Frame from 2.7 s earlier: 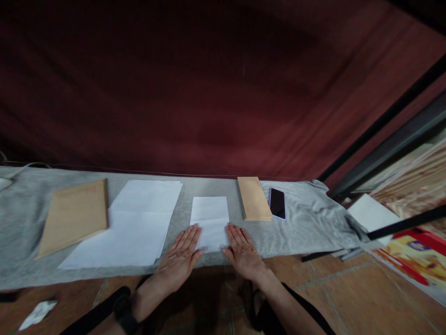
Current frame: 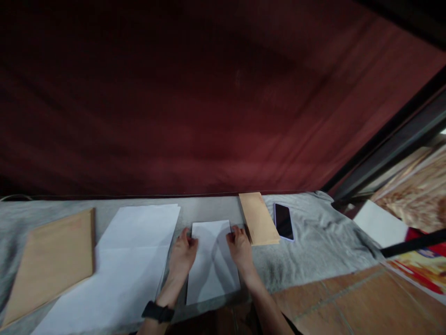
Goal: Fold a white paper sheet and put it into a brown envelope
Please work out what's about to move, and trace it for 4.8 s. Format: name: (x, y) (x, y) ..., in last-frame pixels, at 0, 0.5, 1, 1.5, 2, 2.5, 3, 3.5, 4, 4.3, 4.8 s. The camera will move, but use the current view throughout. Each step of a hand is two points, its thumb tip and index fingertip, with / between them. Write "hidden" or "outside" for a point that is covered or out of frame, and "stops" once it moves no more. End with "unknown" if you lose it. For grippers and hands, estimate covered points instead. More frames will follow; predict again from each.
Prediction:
folded white paper sheet: (212, 259) (212, 252) (213, 237) (214, 261) (215, 265) (216, 263) (216, 258) (215, 265) stops
right hand: (232, 236)/(231, 229) (231, 229)/(230, 233) (232, 246)/(229, 242) (243, 280)/(224, 271) (246, 284)/(225, 273) (240, 295)/(223, 271) (243, 286)/(226, 270) (238, 265)/(228, 252) (221, 262)/(221, 241) (225, 251)/(227, 233) (225, 247)/(228, 230)

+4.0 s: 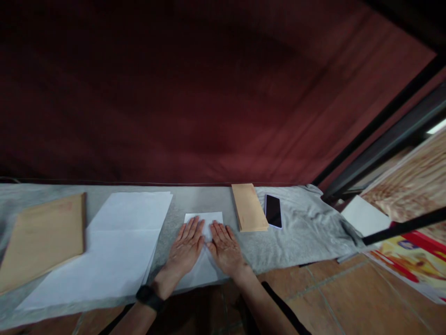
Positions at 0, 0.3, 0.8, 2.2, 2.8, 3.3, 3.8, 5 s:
folded white paper sheet: (203, 248) (203, 248) (203, 248) (205, 246) (207, 240) stops
left hand: (201, 238)/(203, 222) (195, 235)/(193, 218) (196, 233)/(192, 218) (203, 240)/(203, 224) (209, 244)/(209, 228) (205, 253)/(210, 234) (201, 257)/(195, 233) (200, 276)/(208, 254)
right hand: (209, 245)/(210, 226) (214, 236)/(217, 219) (215, 233)/(218, 217) (224, 226)/(222, 223) (225, 223)/(223, 222) (205, 243)/(206, 228) (215, 251)/(220, 230) (225, 276)/(221, 249)

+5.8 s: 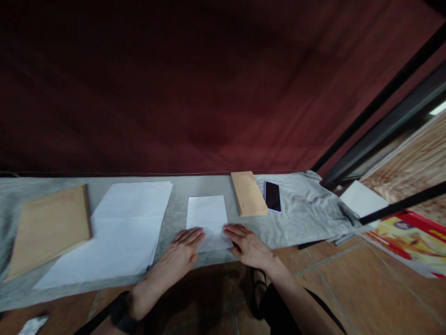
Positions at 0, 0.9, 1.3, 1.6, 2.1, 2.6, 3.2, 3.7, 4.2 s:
left hand: (193, 251)/(207, 236) (193, 243)/(197, 242) (194, 235)/(195, 241) (194, 243)/(193, 247) (195, 225)/(194, 230) (193, 221)/(190, 228) (192, 220)/(190, 225) (192, 220)/(190, 224) (191, 220)/(188, 220)
right hand: (232, 249)/(222, 235) (231, 243)/(220, 238) (228, 234)/(221, 233) (228, 237)/(223, 239) (228, 225)/(227, 231) (229, 220)/(230, 224) (229, 220)/(231, 215) (210, 233)/(211, 217) (215, 228)/(215, 213)

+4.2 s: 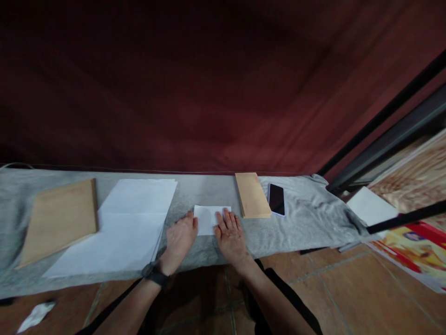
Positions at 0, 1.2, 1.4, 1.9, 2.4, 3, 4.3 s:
left hand: (194, 220)/(191, 219) (209, 228)/(202, 211) (209, 227)/(199, 211) (216, 232)/(216, 215) (209, 229)/(206, 214) (206, 229)/(203, 214) (209, 233)/(206, 219)

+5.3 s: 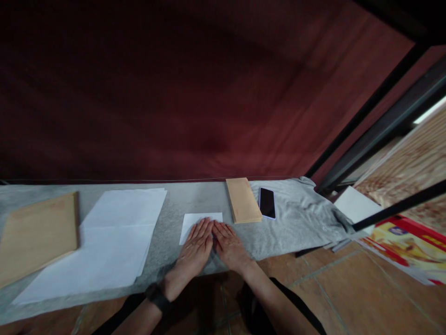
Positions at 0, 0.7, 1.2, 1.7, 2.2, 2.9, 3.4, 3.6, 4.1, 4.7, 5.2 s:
left hand: (208, 240)/(212, 223) (216, 233)/(222, 222) (201, 229)/(201, 216) (190, 230)/(185, 216) (190, 229)/(185, 215) (197, 236)/(194, 220) (197, 237)/(192, 221) (196, 236)/(190, 221) (188, 232)/(184, 218) (185, 226)/(182, 214) (199, 228)/(197, 216)
right hand: (214, 242)/(211, 227) (207, 265)/(209, 243) (215, 254)/(218, 233) (216, 252)/(219, 231) (214, 253)/(219, 231) (217, 240)/(220, 223) (211, 233)/(213, 218) (211, 230)/(215, 214) (211, 228)/(216, 213) (202, 239)/(201, 219) (210, 219)/(209, 219)

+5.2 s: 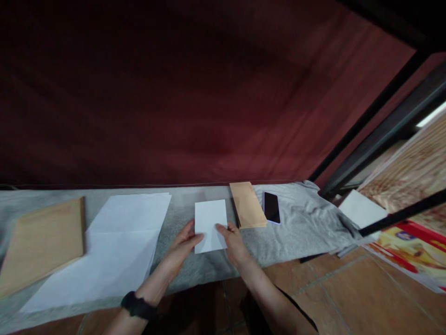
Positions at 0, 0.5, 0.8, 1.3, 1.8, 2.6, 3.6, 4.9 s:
folded white paper sheet: (211, 225) (203, 231) (202, 235) (210, 235) (209, 235) (207, 235) (211, 235) (207, 235)
left hand: (205, 234)/(202, 221) (193, 226)/(189, 218) (193, 228)/(192, 220) (198, 227)/(201, 216) (215, 248)/(209, 230) (199, 244)/(196, 227) (205, 243)/(205, 226) (199, 244)/(193, 227)
right hand: (217, 224)/(215, 224) (220, 231)/(222, 230) (222, 230)/(223, 232) (221, 240)/(223, 242) (222, 238)/(224, 239) (212, 241)/(216, 223) (218, 238)/(222, 222) (216, 239)/(222, 223)

